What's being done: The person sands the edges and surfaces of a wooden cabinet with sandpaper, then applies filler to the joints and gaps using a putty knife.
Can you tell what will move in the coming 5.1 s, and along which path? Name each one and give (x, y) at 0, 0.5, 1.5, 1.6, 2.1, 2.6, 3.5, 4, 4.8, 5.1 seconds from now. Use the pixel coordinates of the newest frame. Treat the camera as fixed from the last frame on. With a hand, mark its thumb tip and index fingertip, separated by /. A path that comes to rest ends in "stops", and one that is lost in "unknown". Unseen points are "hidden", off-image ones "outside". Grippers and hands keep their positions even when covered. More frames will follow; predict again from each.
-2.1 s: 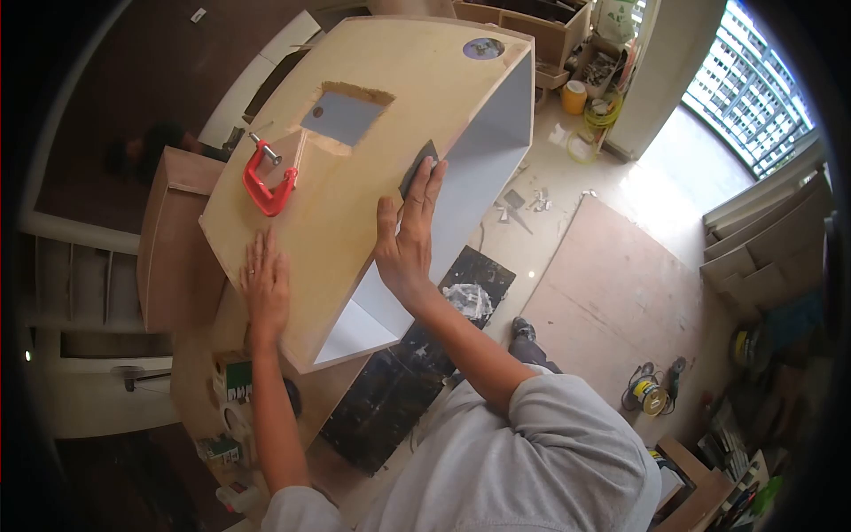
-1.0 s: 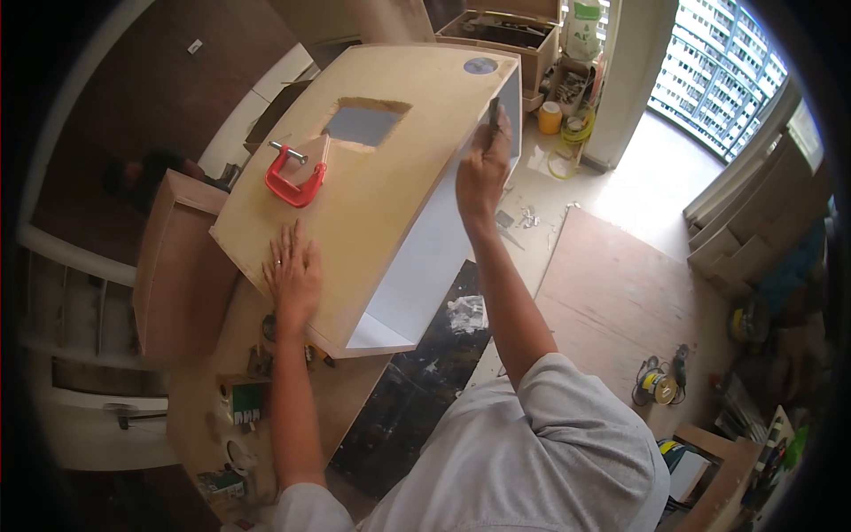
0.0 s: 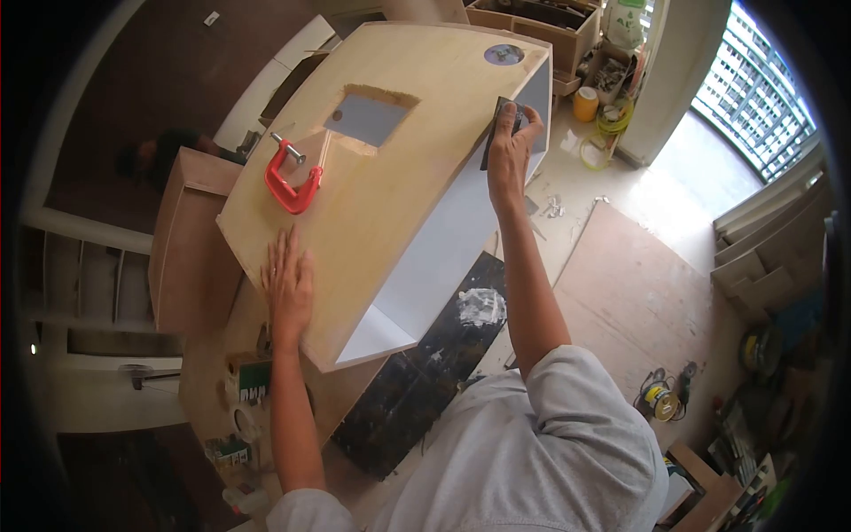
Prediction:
dark sandpaper sheet: (504, 129) (474, 139) (458, 174) (463, 173) (492, 138) (492, 141) (473, 179) (475, 161) (487, 137) (482, 150)
right hand: (506, 105)/(524, 112) (475, 124)/(501, 124) (471, 146)/(487, 150) (470, 148)/(482, 149) (484, 120)/(500, 126) (487, 121)/(506, 126) (467, 152)/(489, 152) (471, 142)/(481, 146) (482, 119)/(495, 130) (475, 134)/(491, 140)

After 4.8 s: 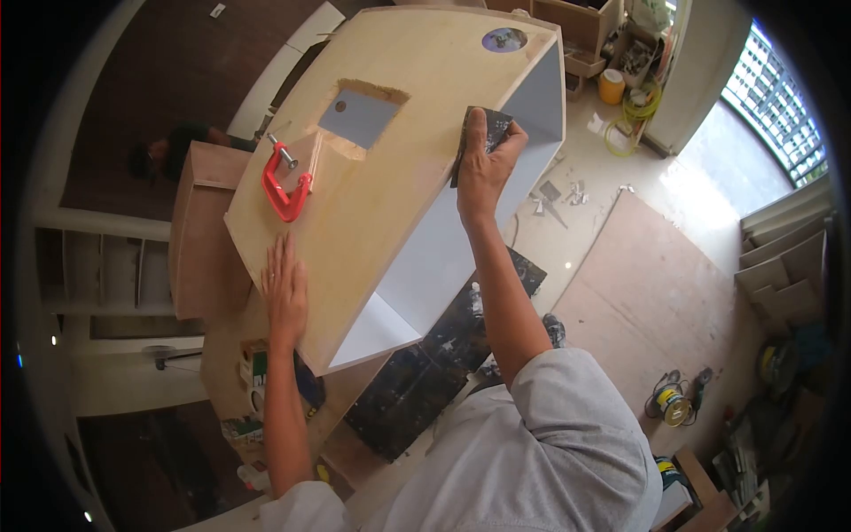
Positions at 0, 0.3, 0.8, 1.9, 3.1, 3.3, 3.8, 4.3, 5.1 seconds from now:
dark sandpaper sheet: (481, 138) (477, 151) (517, 118) (429, 165) (522, 318) (445, 379) (346, 391) (331, 378) (329, 374)
right hand: (471, 120)/(493, 127) (465, 136)/(490, 138) (502, 96)/(536, 105) (426, 176)/(444, 139) (521, 314)/(511, 304) (445, 376)/(434, 365) (363, 402)/(363, 393) (304, 355)/(303, 352) (309, 400)/(312, 395)

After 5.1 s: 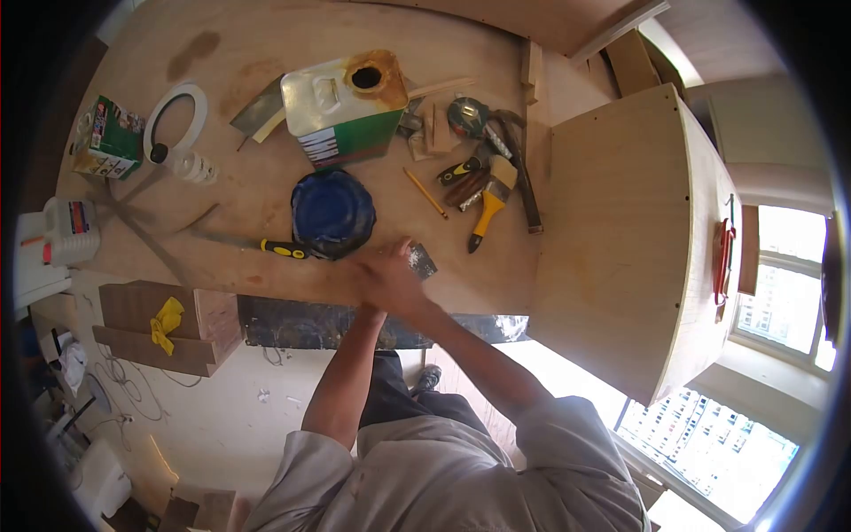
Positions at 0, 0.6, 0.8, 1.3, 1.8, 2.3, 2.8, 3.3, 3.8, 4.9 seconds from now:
dark sandpaper sheet: (419, 262) (420, 264) (421, 266) (413, 271) (417, 252) (706, 376) (693, 369) (690, 364) (694, 371) (688, 363)
putty knife with black and yellow handle: (464, 168) (464, 168) (484, 161) (730, 356) (674, 462) (676, 391) (671, 375) (686, 381) (687, 387) (688, 394)
left hand: (409, 253)/(410, 241) (408, 250)/(410, 239) (408, 251)/(410, 239) (409, 253)/(407, 239) (424, 245)/(414, 227) (721, 381)/(722, 357) (707, 369)/(707, 350) (704, 361)/(705, 342) (707, 367)/(708, 347) (699, 362)/(699, 345)
right hand: (357, 265)/(360, 259) (451, 188)/(445, 172) (460, 192)/(450, 176) (752, 394)/(765, 382) (665, 457)/(678, 446) (677, 394)/(670, 386) (672, 379)/(667, 370) (690, 383)/(683, 377) (692, 389)/(685, 382) (692, 397)/(682, 391)

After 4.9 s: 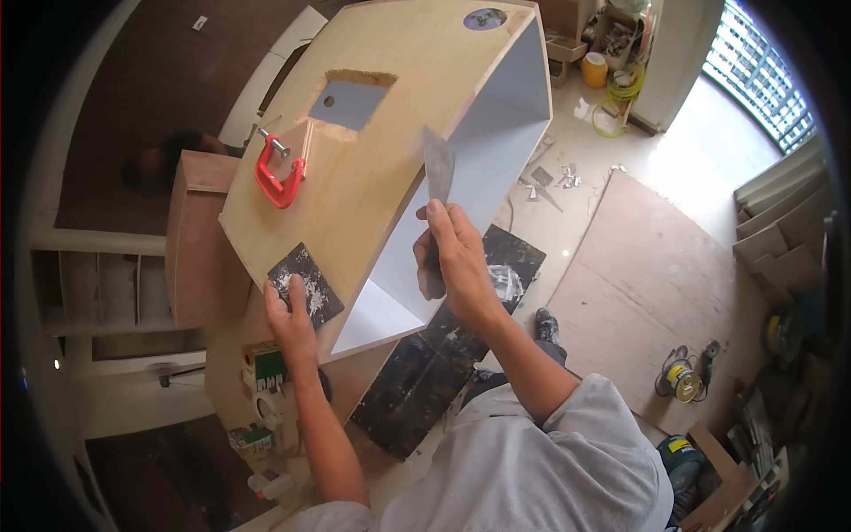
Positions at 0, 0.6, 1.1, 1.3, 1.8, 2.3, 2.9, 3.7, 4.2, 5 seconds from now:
dark sandpaper sheet: (306, 286) (359, 213) (373, 181) (373, 181) (373, 180) (374, 181) (357, 172) (448, 168) (494, 94) (488, 103)
putty knife with black and yellow handle: (436, 206) (445, 185) (434, 187) (434, 188) (439, 181) (448, 170) (463, 247) (433, 234) stops
left hand: (294, 277)/(291, 268) (355, 201)/(354, 177) (375, 174)/(379, 147) (375, 173)/(380, 147) (375, 174)/(380, 147) (374, 174)/(380, 148) (339, 173)/(337, 140) (427, 171)/(414, 127) (401, 93)/(383, 78) (402, 94)/(372, 80)
right hand: (435, 201)/(426, 224) (428, 194)/(455, 160) (425, 195)/(445, 164) (426, 194)/(447, 161) (430, 185)/(450, 156) (439, 172)/(458, 147) (458, 260)/(469, 232) (444, 165)/(439, 159) (486, 78)/(475, 92) (481, 87)/(471, 101)

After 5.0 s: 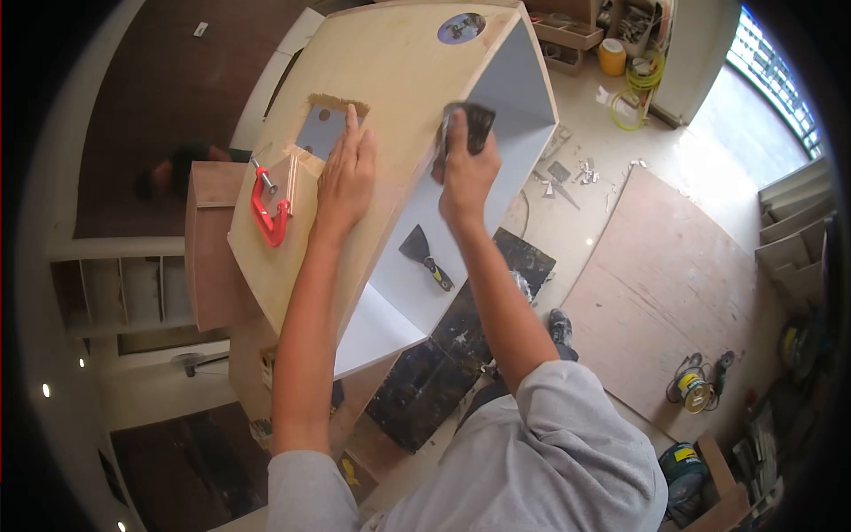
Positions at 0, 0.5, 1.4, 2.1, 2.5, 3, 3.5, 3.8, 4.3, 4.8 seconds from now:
dark sandpaper sheet: (465, 134) (476, 116) (456, 138) (471, 125) (457, 157) (430, 196) (467, 197) (439, 154) (413, 191) (440, 138)
right hand: (454, 118)/(447, 133) (461, 102)/(456, 118) (437, 128)/(438, 134) (453, 119)/(450, 130) (446, 135)/(442, 150) (423, 169)/(418, 182) (459, 195)/(458, 180) (445, 175)/(438, 135) (390, 213)/(429, 159) (403, 156)/(459, 121)

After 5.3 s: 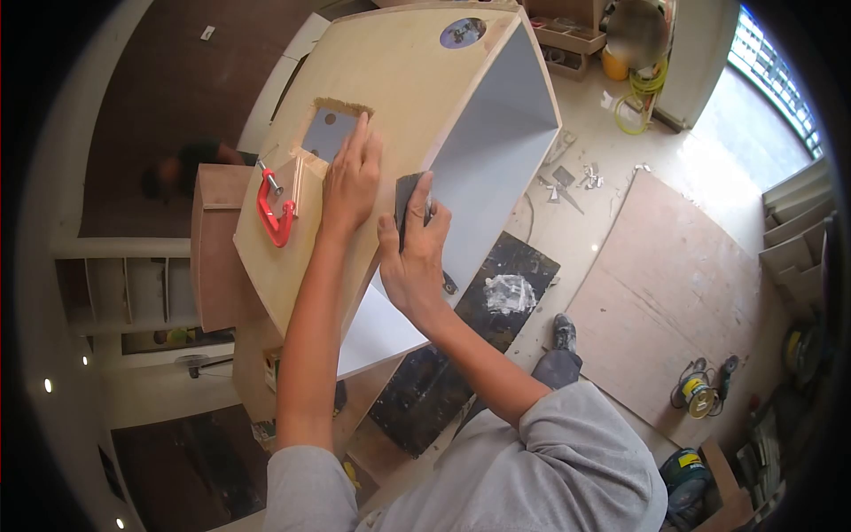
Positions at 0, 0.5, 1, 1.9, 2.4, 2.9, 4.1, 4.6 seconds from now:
dark sandpaper sheet: (411, 202) (442, 143) (418, 187) (465, 103) (450, 124) (387, 208) (489, 178) (473, 149)
left hand: (375, 136)/(360, 116) (375, 139)/(361, 117) (374, 135)/(360, 113) (375, 138)/(360, 117) (336, 134)/(345, 114) (325, 143)/(351, 118) (378, 158)/(381, 133) (392, 175)/(390, 131)
right hand: (389, 205)/(439, 162) (406, 167)/(461, 128) (396, 191)/(446, 143) (429, 142)/(465, 93) (437, 161)/(441, 106) (393, 219)/(407, 175) (507, 171)/(491, 151) (486, 141)/(497, 135)

